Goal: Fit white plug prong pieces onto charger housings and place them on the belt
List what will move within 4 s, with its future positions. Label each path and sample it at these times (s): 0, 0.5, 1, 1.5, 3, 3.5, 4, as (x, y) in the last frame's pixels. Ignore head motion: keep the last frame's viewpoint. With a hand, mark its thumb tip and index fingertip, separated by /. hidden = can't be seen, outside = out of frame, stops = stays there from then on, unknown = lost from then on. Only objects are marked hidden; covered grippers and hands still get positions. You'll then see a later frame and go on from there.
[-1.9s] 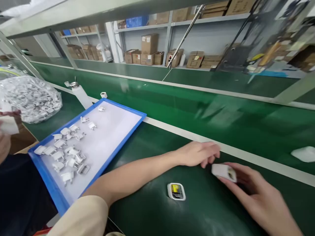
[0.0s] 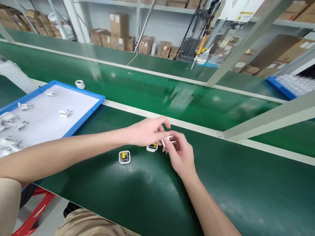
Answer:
white charger housing: (152, 147) (166, 141) (164, 140) (161, 138) (162, 138) (164, 135) (183, 117)
white plug prong piece: (166, 140) (173, 132) (176, 131) (164, 134) (164, 135) (165, 126) (187, 111)
left hand: (171, 134)/(170, 130) (169, 144)/(165, 141) (167, 148)/(170, 141) (168, 146)/(163, 139) (168, 146)/(162, 138) (169, 139)/(165, 135) (165, 114)/(167, 117)
right hand: (164, 139)/(165, 134) (176, 133)/(179, 126) (176, 133)/(181, 127) (166, 138)/(166, 135) (168, 137)/(166, 142) (182, 130)/(179, 126) (178, 118)/(184, 110)

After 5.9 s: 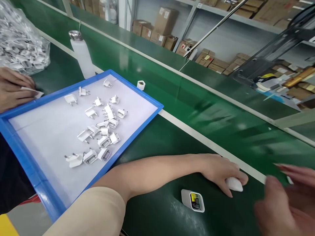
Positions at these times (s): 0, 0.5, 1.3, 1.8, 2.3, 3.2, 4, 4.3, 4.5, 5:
white charger housing: (234, 184) (240, 183) (248, 181) (250, 199) (253, 210) (246, 204) (245, 204) (243, 203) (242, 204) (241, 148)
white plug prong piece: hidden (113, 131) (272, 208) (272, 220) (281, 217) (248, 207) (248, 207) (247, 205) (246, 206) (251, 149)

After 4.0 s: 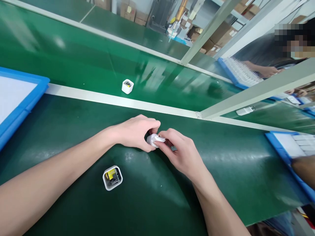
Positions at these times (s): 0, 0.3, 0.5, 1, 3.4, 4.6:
white charger housing: (152, 140) (151, 140) (151, 140) (149, 89) hidden (189, 99)
white plug prong piece: (157, 139) (157, 139) (157, 139) (157, 85) hidden (196, 96)
white charger housing: (127, 86) (127, 86) (127, 86) hidden (148, 125) (148, 127)
white plug prong piece: hidden hidden hidden hidden (154, 83) (155, 126)
left hand: (154, 148)/(151, 137) (153, 147)/(151, 138) (152, 148)/(150, 137) (141, 104)/(138, 93) (156, 140)/(157, 125) (158, 139)/(150, 127)
right hand: (157, 141)/(158, 142) (155, 141)/(158, 145) (155, 142)/(158, 146) (153, 84)/(157, 87) (154, 89)/(156, 76) (157, 127)/(156, 123)

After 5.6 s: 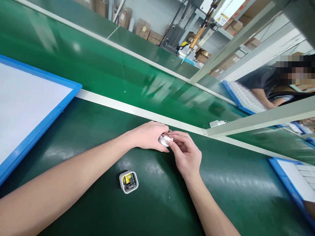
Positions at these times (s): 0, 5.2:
left hand: (168, 151)/(163, 140) (169, 143)/(167, 135)
right hand: (168, 141)/(169, 138) (172, 121)/(187, 124)

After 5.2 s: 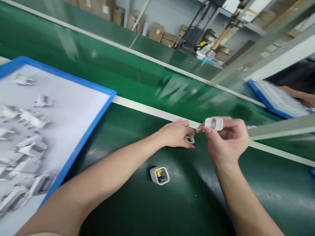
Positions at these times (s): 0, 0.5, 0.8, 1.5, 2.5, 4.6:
white charger housing: (190, 138) (185, 143) (188, 144) (186, 144) (191, 139) (216, 112)
white plug prong piece: (214, 124) (194, 142) (197, 140) (194, 144) (199, 137) (225, 110)
left hand: (194, 148)/(192, 140) (192, 150)/(186, 144) (195, 152)/(185, 144) (193, 152)/(186, 147) (197, 150)/(187, 140) (193, 129)/(188, 131)
right hand: (203, 128)/(218, 131) (193, 146)/(200, 148) (197, 144)/(198, 141) (193, 145)/(192, 144) (197, 136)/(199, 138) (208, 120)/(219, 117)

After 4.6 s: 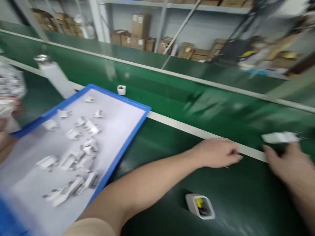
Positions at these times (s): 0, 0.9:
white charger housing: (276, 138) (299, 153)
white plug prong piece: (291, 137) (312, 148)
left hand: (240, 157)/(232, 159) (237, 163)/(234, 168)
right hand: (262, 147)/(282, 145) (283, 156)/(297, 147)

